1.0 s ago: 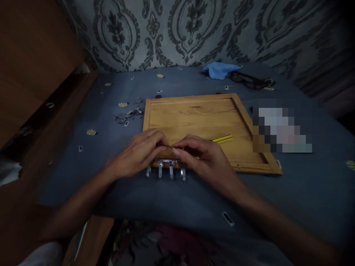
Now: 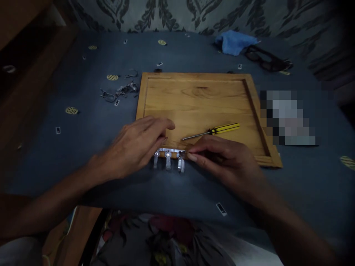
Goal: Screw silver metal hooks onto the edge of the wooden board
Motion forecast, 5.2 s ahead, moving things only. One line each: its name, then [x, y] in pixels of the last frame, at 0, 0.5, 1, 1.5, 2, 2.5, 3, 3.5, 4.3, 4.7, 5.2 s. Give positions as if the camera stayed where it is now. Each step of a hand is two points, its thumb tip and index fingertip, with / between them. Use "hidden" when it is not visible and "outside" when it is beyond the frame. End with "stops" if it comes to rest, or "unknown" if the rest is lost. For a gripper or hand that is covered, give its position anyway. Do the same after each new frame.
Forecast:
yellow and black screwdriver: [214, 131] [214, 131] [214, 131] [214, 131] [215, 131] [216, 134] [286, 121] [283, 150] [254, 154] [263, 153] [260, 156]
left hand: [163, 136]/[171, 132] [159, 135]/[168, 135] [161, 135]/[166, 137] [162, 138]/[168, 139] [185, 171]/[185, 151] [180, 173]/[187, 143] stops
right hand: [186, 154]/[186, 156] [183, 157]/[182, 161] [183, 155]/[183, 161] [180, 157]/[184, 161] [217, 134]/[217, 127] [219, 135]/[214, 131] [271, 128]/[287, 118] [297, 146]/[285, 134] [244, 152]/[255, 143] [245, 153]/[266, 139] [243, 154]/[259, 142]

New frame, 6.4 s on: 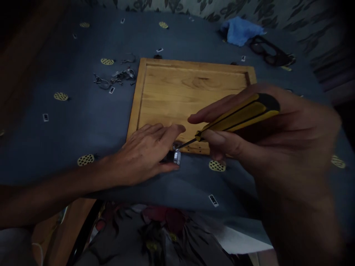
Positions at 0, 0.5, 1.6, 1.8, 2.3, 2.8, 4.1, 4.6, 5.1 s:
yellow and black screwdriver: [227, 123] [221, 130] [228, 143] [229, 146] [229, 140] [227, 148] hidden [239, 136] [237, 144]
right hand: [192, 132]/[208, 124] [196, 137]/[202, 125] [196, 150]/[207, 136] [199, 154]/[207, 124] [197, 148]/[207, 126] [196, 153]/[204, 135] unknown

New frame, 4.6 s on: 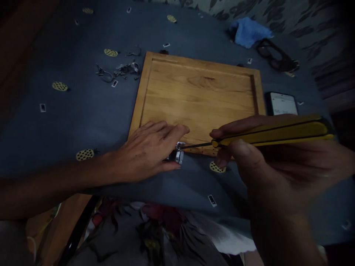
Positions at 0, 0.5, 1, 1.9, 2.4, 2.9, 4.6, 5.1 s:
yellow and black screwdriver: [252, 138] [251, 146] [249, 154] [241, 158] [244, 151] [246, 146] [248, 145] [254, 142]
left hand: [176, 162]/[185, 137] [177, 163]/[185, 137] [177, 163]/[186, 137] [178, 163]/[186, 136] [177, 161]/[186, 136] [177, 161]/[185, 137] [186, 162]/[189, 130] [238, 140]/[262, 142]
right hand: [218, 140]/[227, 133] [214, 150]/[225, 136] [213, 154]/[226, 140] [205, 154]/[218, 142] unknown

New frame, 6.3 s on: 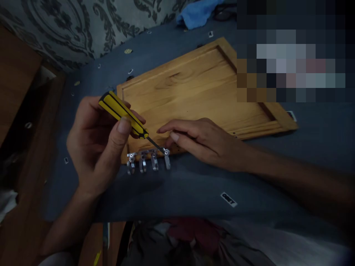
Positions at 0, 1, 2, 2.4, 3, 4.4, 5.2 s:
yellow and black screwdriver: [131, 123] [138, 128] [134, 132] [136, 130] [137, 135] [125, 130] [138, 138]
left hand: [133, 119]/[130, 104] [164, 141]/[143, 112] [163, 141]/[141, 103] [162, 151]/[136, 100] [160, 148]/[140, 110] [158, 155]/[125, 105] [157, 142]/[151, 102]
right hand: [169, 135]/[156, 134] [181, 149]/[168, 154] [181, 162]/[168, 158] stops

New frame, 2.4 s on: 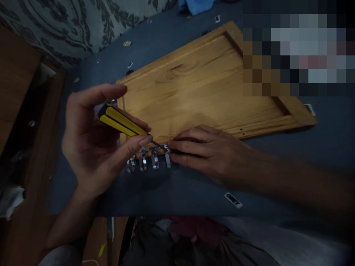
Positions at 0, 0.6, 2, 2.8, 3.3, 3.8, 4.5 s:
yellow and black screwdriver: [130, 128] [132, 134] [118, 128] [133, 136] [132, 135] [125, 134] [136, 141]
left hand: [161, 150]/[128, 95] [158, 147]/[132, 105] [156, 154]/[114, 100] [156, 141]/[145, 96] unknown

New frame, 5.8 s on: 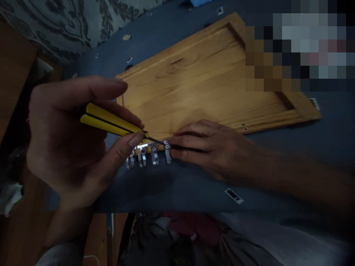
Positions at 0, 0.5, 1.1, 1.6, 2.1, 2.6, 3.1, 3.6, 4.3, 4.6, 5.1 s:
yellow and black screwdriver: [120, 126] [128, 128] [134, 137] [132, 133] [118, 127] [130, 131] [133, 136] [132, 135] hidden hidden hidden
left hand: [147, 134]/[110, 84] [157, 140]/[133, 94] [161, 152]/[145, 109] [146, 141]/[142, 82] [145, 150]/[112, 112] [150, 141]/[139, 96] [151, 148]/[136, 102] [147, 147]/[123, 109] unknown

